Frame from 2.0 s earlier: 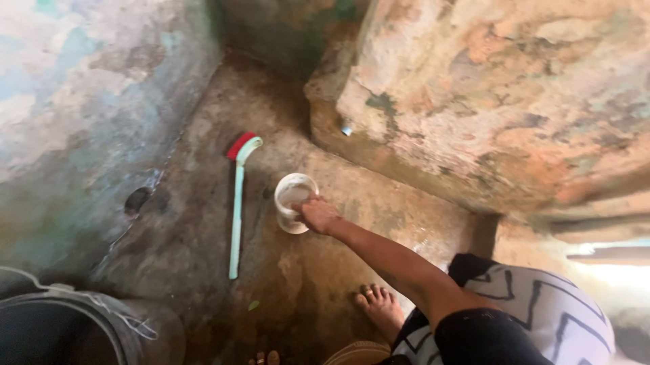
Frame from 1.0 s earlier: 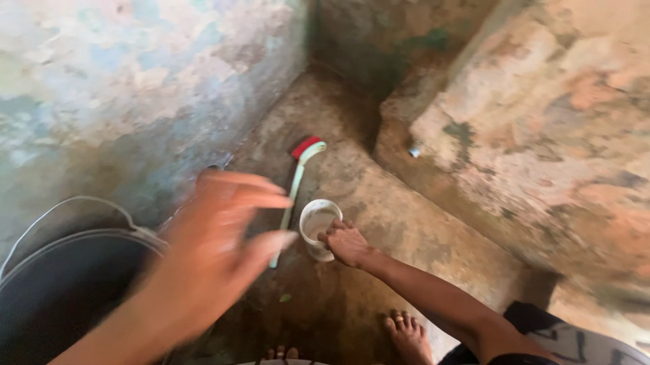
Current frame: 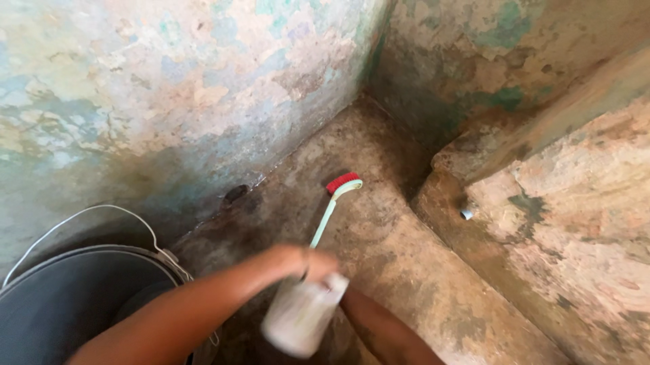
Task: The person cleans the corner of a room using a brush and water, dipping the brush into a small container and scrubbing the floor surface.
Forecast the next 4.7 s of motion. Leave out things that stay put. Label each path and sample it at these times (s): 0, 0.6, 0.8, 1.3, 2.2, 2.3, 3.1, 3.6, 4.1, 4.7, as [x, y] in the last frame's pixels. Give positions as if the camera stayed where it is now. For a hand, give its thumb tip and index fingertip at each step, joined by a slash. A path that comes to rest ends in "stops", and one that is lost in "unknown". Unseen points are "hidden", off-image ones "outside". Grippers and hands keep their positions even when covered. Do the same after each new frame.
small white plastic container: [303, 314] [285, 225] [273, 229] [276, 245] [272, 249] [271, 249] [269, 250] [271, 248] [268, 247] [273, 239]
mint-green brush with red bristles: [326, 218] [344, 217] [351, 206] [339, 202] [329, 159] [304, 188] [305, 188] [340, 161] [353, 141] [392, 194]
left hand: [333, 293]/[335, 279] [293, 232]/[295, 223] [282, 238]/[281, 238] [288, 268]/[291, 261] [299, 262]/[283, 270] [300, 263]/[288, 268] [299, 264]/[284, 270] [299, 261]/[282, 265] [299, 261]/[284, 262] [300, 257]/[286, 255]
right hand: [301, 268]/[299, 270] [342, 244]/[344, 239] [348, 235]/[351, 227] [338, 238]/[345, 223] [330, 190]/[326, 190] [308, 218]/[311, 209] [310, 219]/[310, 214] [340, 193]/[344, 180] [360, 175]/[363, 163] [385, 245]/[397, 225]

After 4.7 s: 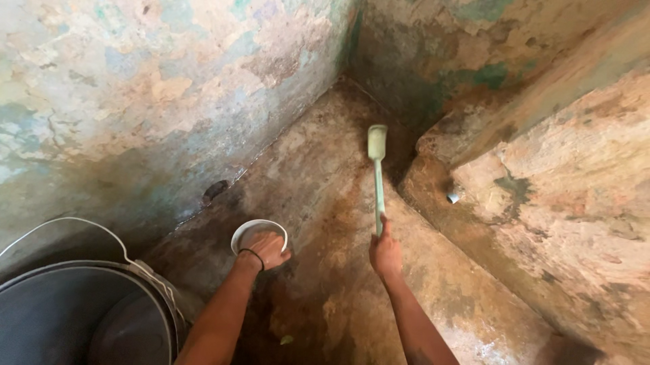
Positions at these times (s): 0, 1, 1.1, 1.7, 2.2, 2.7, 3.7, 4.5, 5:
small white plastic container: [258, 237] [269, 226] stops
mint-green brush with red bristles: [379, 182] [363, 132] [330, 152] [365, 154] [382, 181] [375, 195] [303, 179] [292, 206] [334, 140]
left hand: [288, 253]/[273, 253] [283, 249]/[280, 241] stops
right hand: [374, 236]/[385, 215] [371, 178]/[373, 162] [358, 198]/[356, 183] [376, 205]/[382, 186] [388, 232]/[394, 211] [388, 252]/[395, 232] [343, 225]/[336, 207] [348, 230]/[340, 219] [364, 187]/[362, 173]

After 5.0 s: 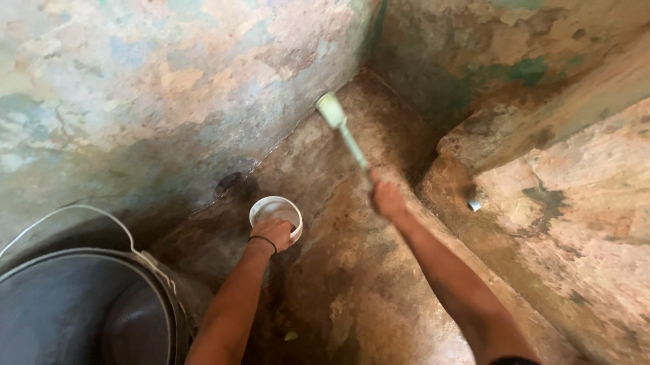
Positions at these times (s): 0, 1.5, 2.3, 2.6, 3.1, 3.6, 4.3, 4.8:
mint-green brush with red bristles: [347, 136] [319, 185] [291, 192] [342, 123] [327, 176] [325, 167] [355, 199] [355, 225]
right hand: [377, 187]/[375, 171] [369, 219]/[361, 199] [302, 216]/[301, 214] [342, 145]/[340, 146] [365, 214]/[363, 198] [369, 213]/[364, 187] [391, 254]/[391, 225] [404, 282]/[399, 255]

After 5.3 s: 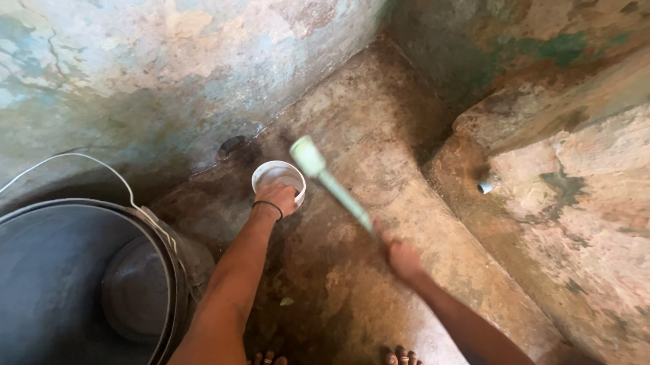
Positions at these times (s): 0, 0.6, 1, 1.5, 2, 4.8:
small white plastic container: [278, 184] [278, 184] [279, 184] [279, 186] [279, 249] [118, 319]
mint-green brush with red bristles: [336, 189] [314, 151] [407, 125] [396, 155] [368, 141] [332, 177]
left hand: [296, 205]/[288, 199] [295, 204]/[289, 199] [297, 203]/[290, 199] [297, 207]/[290, 202] [299, 240]/[304, 219] unknown
right hand: [385, 243]/[382, 218] [355, 205]/[352, 179] [404, 187]/[418, 161] [408, 218]/[416, 192] [401, 198]/[403, 178] [359, 222]/[356, 197]

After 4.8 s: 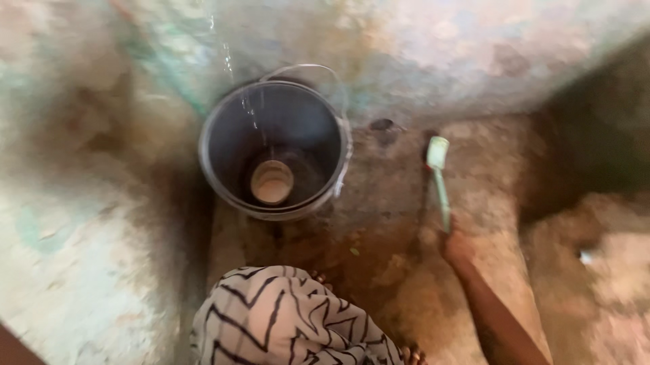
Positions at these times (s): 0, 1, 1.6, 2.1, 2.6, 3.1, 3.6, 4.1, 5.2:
mint-green brush with red bristles: [441, 188] [453, 173] [527, 176] [469, 179] [416, 205] [508, 159] [469, 150] [483, 148] [480, 179]
right hand: [440, 232]/[449, 213] [446, 224]/[455, 206] [503, 217]/[517, 206] [474, 240]/[482, 226] [458, 259]/[453, 233] [477, 191]/[492, 184] [462, 175]/[446, 175] [460, 176]/[479, 164] [485, 235]/[493, 223]

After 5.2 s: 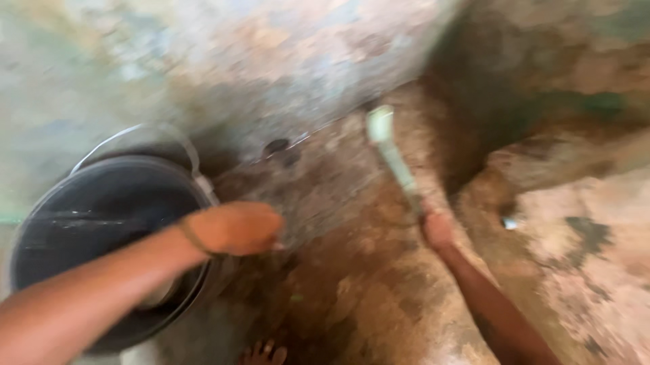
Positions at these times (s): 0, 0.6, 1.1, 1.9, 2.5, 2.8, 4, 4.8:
small white plastic container: hidden [168, 268] [172, 216] [125, 239] [187, 262] [187, 240] [331, 187] [331, 197]
mint-green brush with red bristles: [395, 162] [369, 180] [360, 167] [353, 187] [395, 163] [367, 179] [358, 181] [357, 182]
left hand: [275, 247]/[265, 235] [190, 283]/[194, 277] [168, 241]/[182, 231] [113, 249]/[119, 242] [216, 252]/[222, 240] [189, 247]/[189, 240] [337, 206]/[338, 204] [332, 219]/[339, 208]
right hand: [420, 217]/[422, 201] [404, 232]/[403, 211] [389, 225]/[385, 202] [391, 245]/[387, 230] [402, 220]/[407, 212] [401, 236]/[398, 215] [397, 238]/[390, 219] [408, 216]/[392, 195]

